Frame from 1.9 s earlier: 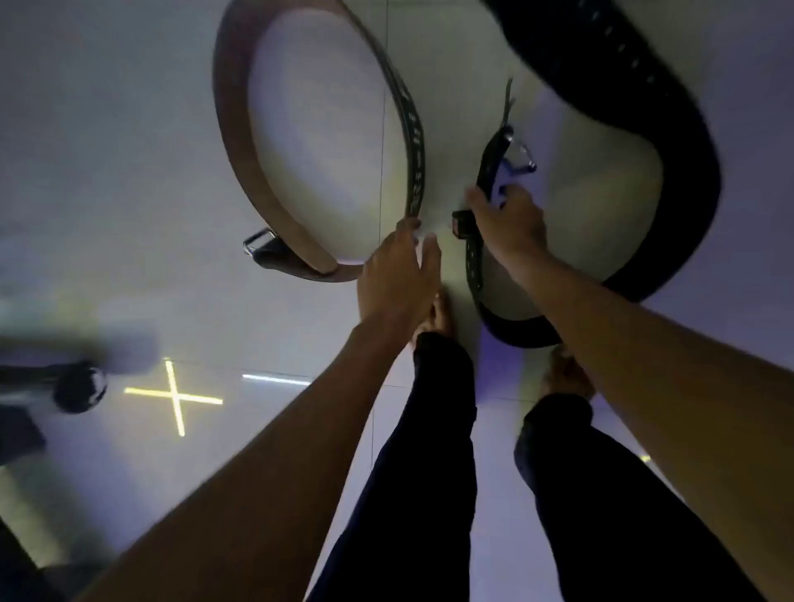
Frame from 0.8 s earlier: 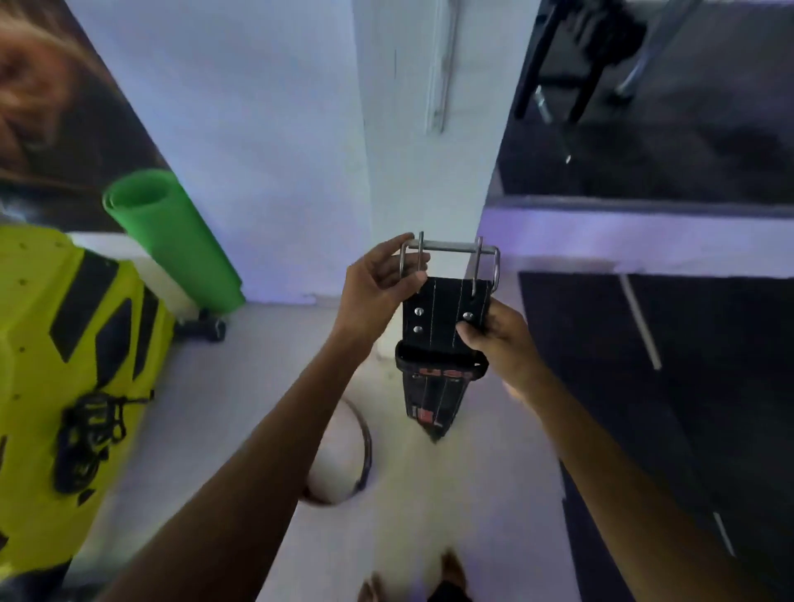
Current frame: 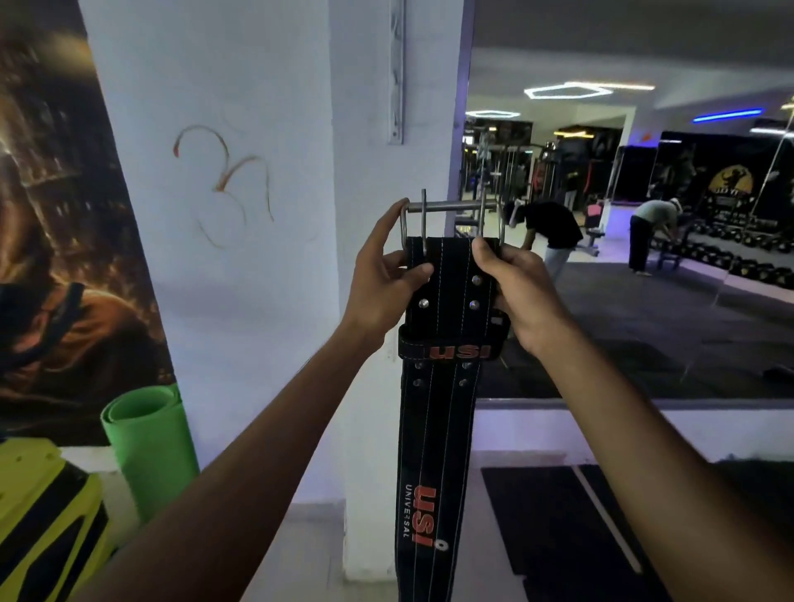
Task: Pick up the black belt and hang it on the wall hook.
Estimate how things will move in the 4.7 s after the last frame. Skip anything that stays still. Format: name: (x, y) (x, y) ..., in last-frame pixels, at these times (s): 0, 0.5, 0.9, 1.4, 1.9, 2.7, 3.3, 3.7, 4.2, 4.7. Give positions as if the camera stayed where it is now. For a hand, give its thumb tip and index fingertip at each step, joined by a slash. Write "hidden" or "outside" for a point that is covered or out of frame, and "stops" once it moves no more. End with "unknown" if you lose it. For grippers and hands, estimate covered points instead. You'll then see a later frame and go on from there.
black belt with red USI logo: (435, 441) (422, 368) (418, 353) (417, 364) (411, 353) (420, 342) (424, 321) (428, 325) (441, 339) (441, 328)
left hand: (426, 271)/(403, 203) (417, 161)/(386, 76) (401, 139)/(363, 55) (405, 145)/(369, 69) (388, 147)/(350, 76) (395, 191)/(412, 191) (413, 367)/(416, 359) (416, 345)/(421, 328) (415, 282)/(400, 258) (435, 148)/(402, 97)
right hand: (472, 240)/(461, 251) (492, 220)/(472, 233) (433, 327)/(438, 338) (437, 296)/(443, 304) (454, 339)/(441, 345) (460, 101)/(452, 117) (491, 87)/(482, 77) (488, 89)/(478, 90) (498, 117)/(491, 121) (484, 127)/(512, 114)

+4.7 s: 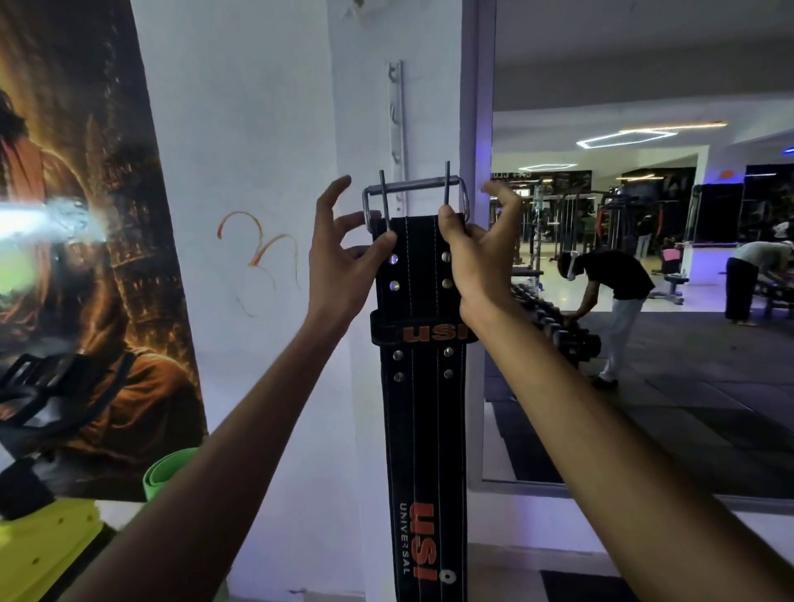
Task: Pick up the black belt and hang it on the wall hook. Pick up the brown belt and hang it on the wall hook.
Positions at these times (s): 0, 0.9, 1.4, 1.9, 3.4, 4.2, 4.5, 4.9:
black belt with red USI logo: (424, 428) (408, 340) (413, 323) (412, 327) stops
left hand: (389, 234)/(352, 186) (380, 223)/(371, 200) (381, 217)/(370, 195) (380, 219)/(370, 200) outside outside outside outside
right hand: (444, 209)/(479, 191) (410, 210)/(410, 208) (407, 205)/(423, 191) (406, 207)/(413, 216) outside outside outside outside

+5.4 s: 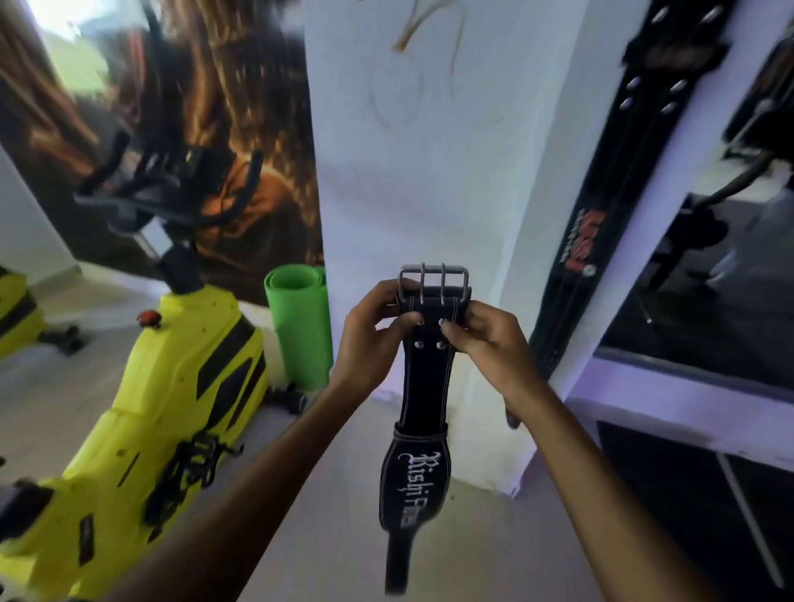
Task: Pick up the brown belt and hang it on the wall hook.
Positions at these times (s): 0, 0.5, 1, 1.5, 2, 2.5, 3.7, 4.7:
brown and black Rishi Fitness belt: (416, 465) (720, 488) outside outside outside (762, 406) outside outside
left hand: (410, 323)/(417, 292) (771, 17)/outside outside outside outside outside (721, 314)/(743, 277) (728, 378)/(690, 381)
right hand: (444, 324)/(436, 311) (743, 210)/(757, 192) outside (687, 484)/(665, 450) (688, 435)/(675, 424) outside outside outside

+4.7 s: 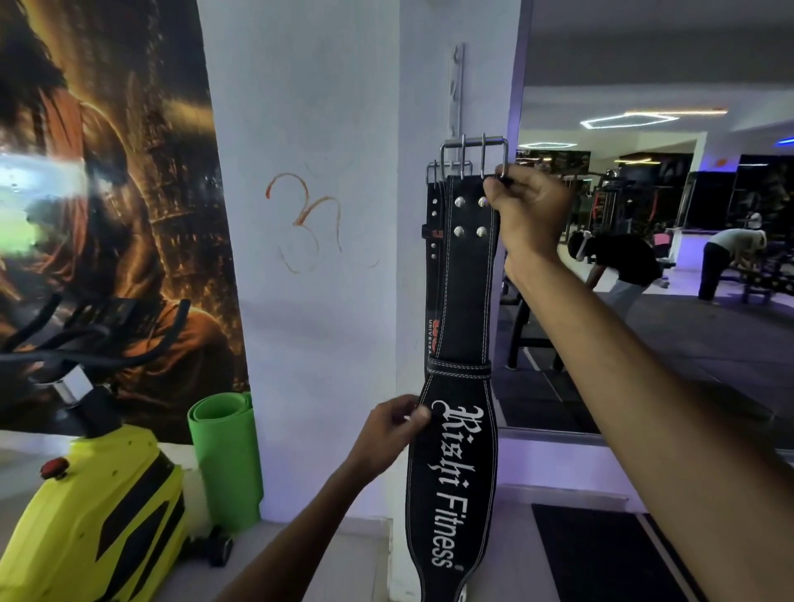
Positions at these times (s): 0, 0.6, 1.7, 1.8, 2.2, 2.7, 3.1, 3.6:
brown and black Rishi Fitness belt: (455, 422) (474, 428) (459, 285) (454, 273) (447, 232) (448, 217) stops
left hand: (434, 404)/(438, 413) (471, 202)/(469, 184) (460, 165)/(451, 135) (458, 157)/(449, 126) (456, 116)/(445, 91) (452, 108)/(442, 84) (453, 110)/(441, 90) (450, 97)/(443, 94)
right hand: (488, 188)/(496, 177) (492, 201)/(504, 171) (475, 162)/(485, 137) (472, 152)/(482, 129) (467, 112)/(474, 93) (463, 104)/(470, 86) (460, 106)/(471, 92) (458, 97)/(471, 92)

